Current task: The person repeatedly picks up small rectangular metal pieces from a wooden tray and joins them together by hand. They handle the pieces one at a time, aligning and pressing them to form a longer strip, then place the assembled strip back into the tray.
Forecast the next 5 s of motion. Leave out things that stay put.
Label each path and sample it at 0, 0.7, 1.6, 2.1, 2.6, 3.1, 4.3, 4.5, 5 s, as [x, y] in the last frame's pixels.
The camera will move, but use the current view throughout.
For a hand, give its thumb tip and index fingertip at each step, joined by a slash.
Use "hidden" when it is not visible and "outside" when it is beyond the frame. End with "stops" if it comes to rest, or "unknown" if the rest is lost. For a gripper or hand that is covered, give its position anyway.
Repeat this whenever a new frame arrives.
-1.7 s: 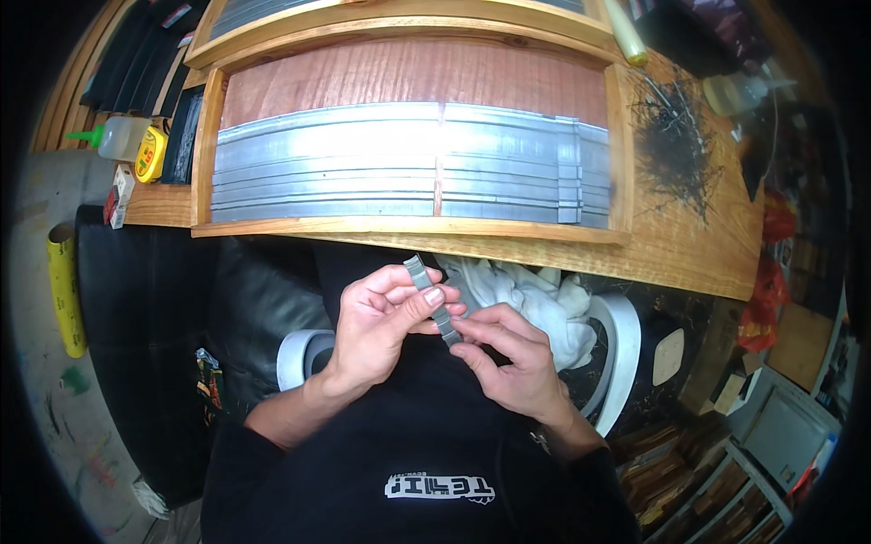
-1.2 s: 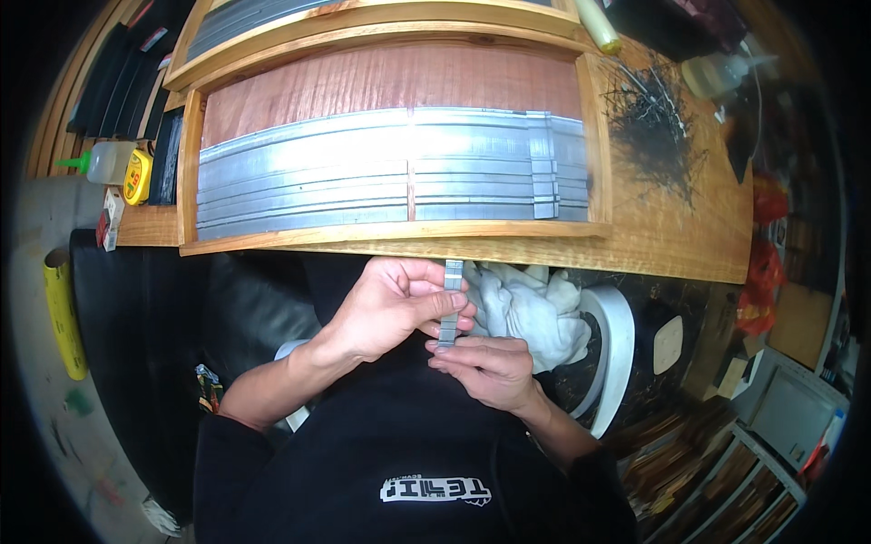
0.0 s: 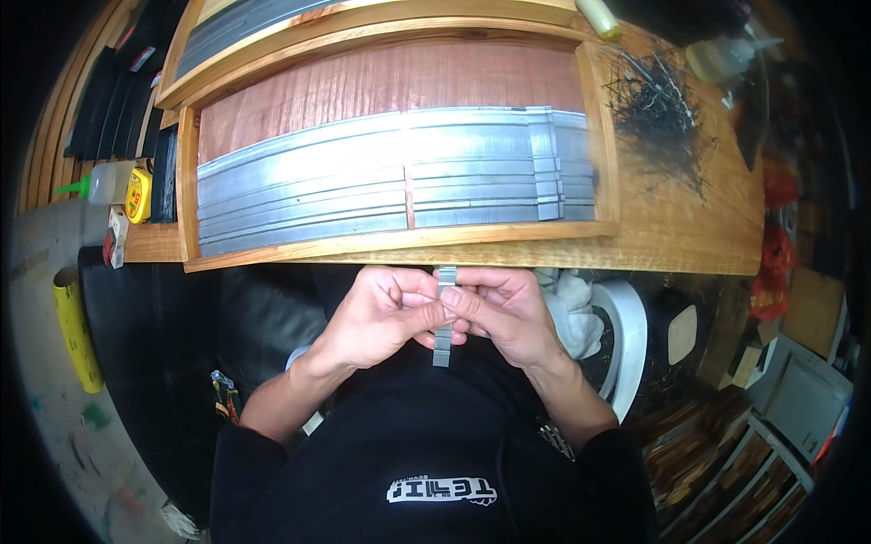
stack of gray metal strips: [444, 317] [445, 337] [447, 349] [450, 349] [445, 347] [451, 347] [447, 330] [444, 341] [445, 344]
left hand: [453, 305]/[464, 303] [454, 329]/[464, 322] [455, 341]/[464, 338] [457, 346]/[468, 337] [455, 341]/[468, 331] [456, 345]/[468, 332] [455, 322]/[467, 316] [453, 335]/[464, 330] [453, 337]/[462, 335]
right hand: [451, 293]/[435, 282] [456, 308]/[448, 284] [458, 319]/[460, 301] [465, 314]/[460, 310] [707, 237]/[699, 219] [461, 318]/[456, 308] [450, 299]/[440, 292] [449, 315]/[446, 283] [452, 319]/[453, 288]

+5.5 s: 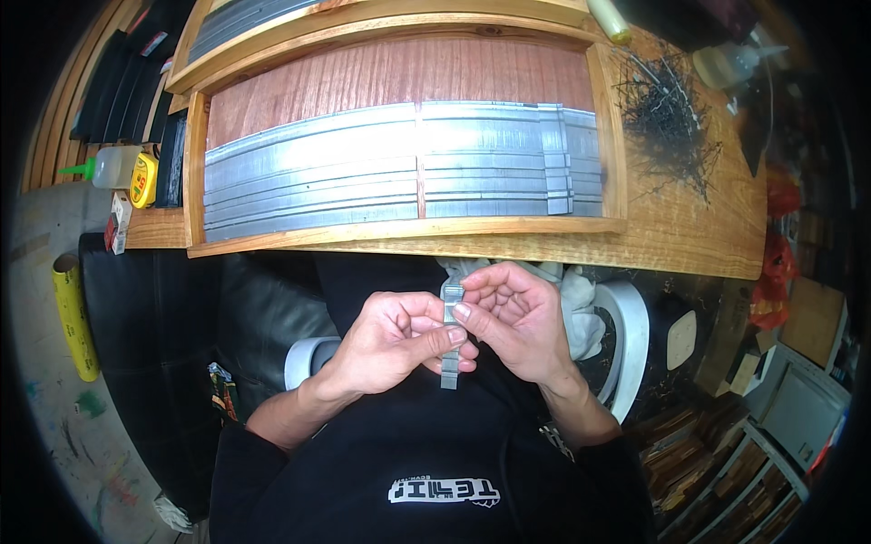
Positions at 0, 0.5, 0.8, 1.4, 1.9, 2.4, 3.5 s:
stack of gray metal strips: [450, 337] [451, 337] [451, 338] [455, 338] [456, 336] [449, 325] [450, 307]
left hand: [458, 331]/[467, 330] [459, 332]/[469, 326] [460, 337]/[468, 333] [462, 335]/[471, 329] [464, 332]/[471, 329] [457, 323]/[464, 317] [458, 297]/[469, 297]
right hand: [459, 309]/[463, 285] [462, 309]/[468, 286] [463, 310]/[470, 289] [469, 307]/[474, 288] [473, 304]/[477, 286] [716, 214]/[724, 200] [457, 278]/[448, 270]

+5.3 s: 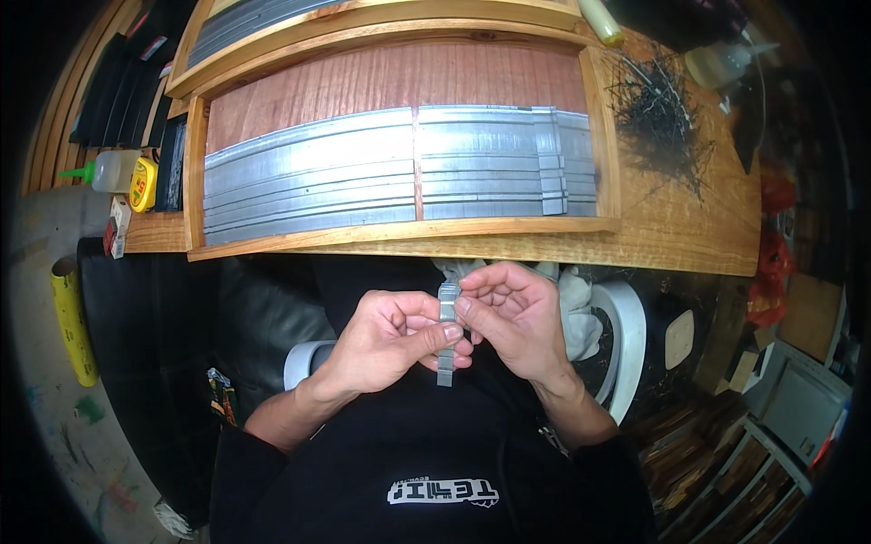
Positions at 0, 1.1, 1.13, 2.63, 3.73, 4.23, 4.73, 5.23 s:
right hand: [462, 304]/[461, 284] [462, 304]/[463, 289] [462, 304]/[462, 289] [467, 304]/[460, 303] [469, 307]/[463, 303] [464, 311]/[464, 292] [465, 310]/[467, 292] [466, 309]/[463, 307]

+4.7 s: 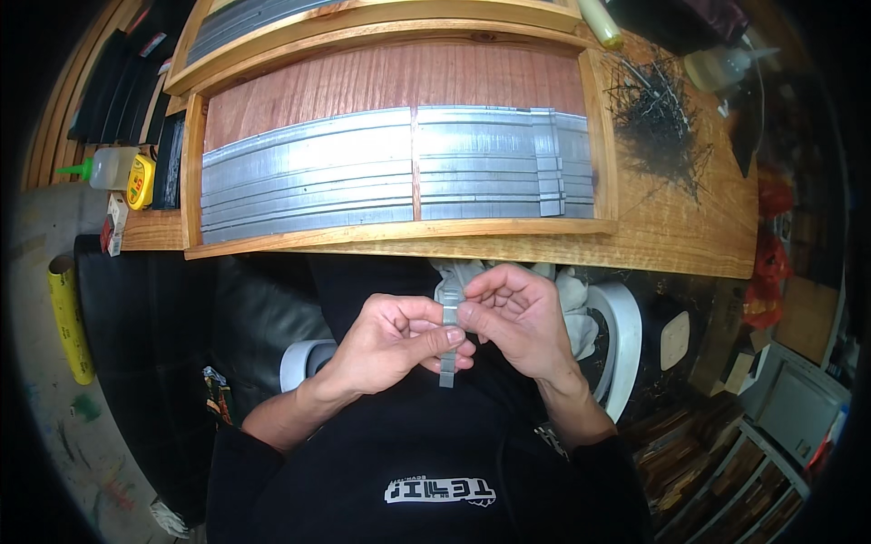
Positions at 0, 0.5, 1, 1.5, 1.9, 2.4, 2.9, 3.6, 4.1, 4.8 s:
stack of gray metal strips: [448, 339] [448, 338] [449, 336] [439, 322] [451, 320] [439, 293] [444, 333] [451, 337] stops
left hand: [455, 334]/[468, 326] [456, 335]/[468, 329] [457, 333]/[468, 326] [444, 319]/[455, 310] [459, 319]/[470, 311] [442, 286]/[456, 272] [450, 335]/[463, 323] [455, 334]/[468, 325] stops
right hand: [462, 311]/[464, 293] [462, 309]/[459, 307] [467, 304]/[463, 303] [521, 300]/[520, 302] [562, 291]/[558, 290] [443, 308]/[433, 286] [445, 313]/[441, 286] [450, 310]/[449, 284] stops

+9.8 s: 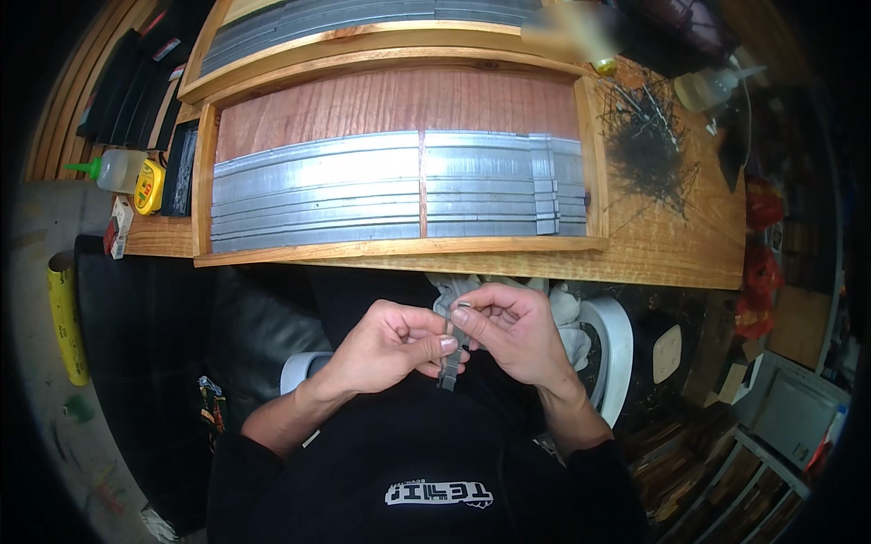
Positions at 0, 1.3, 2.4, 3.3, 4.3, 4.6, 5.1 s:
stack of gray metal strips: [452, 347] [466, 339] [468, 337] [457, 328] [459, 304] [456, 304] [448, 323]
left hand: [453, 341]/[466, 338] [460, 333]/[471, 333] [456, 335]/[464, 327] [462, 320]/[468, 318] [458, 295]/[474, 279] [450, 308]/[464, 290] [455, 316]/[463, 317]
right hand: [459, 314]/[450, 308] [468, 310]/[465, 308] [469, 313]/[463, 311] [458, 301]/[454, 293] [460, 316]/[462, 296] [463, 302]/[467, 287] [453, 293]/[441, 293]

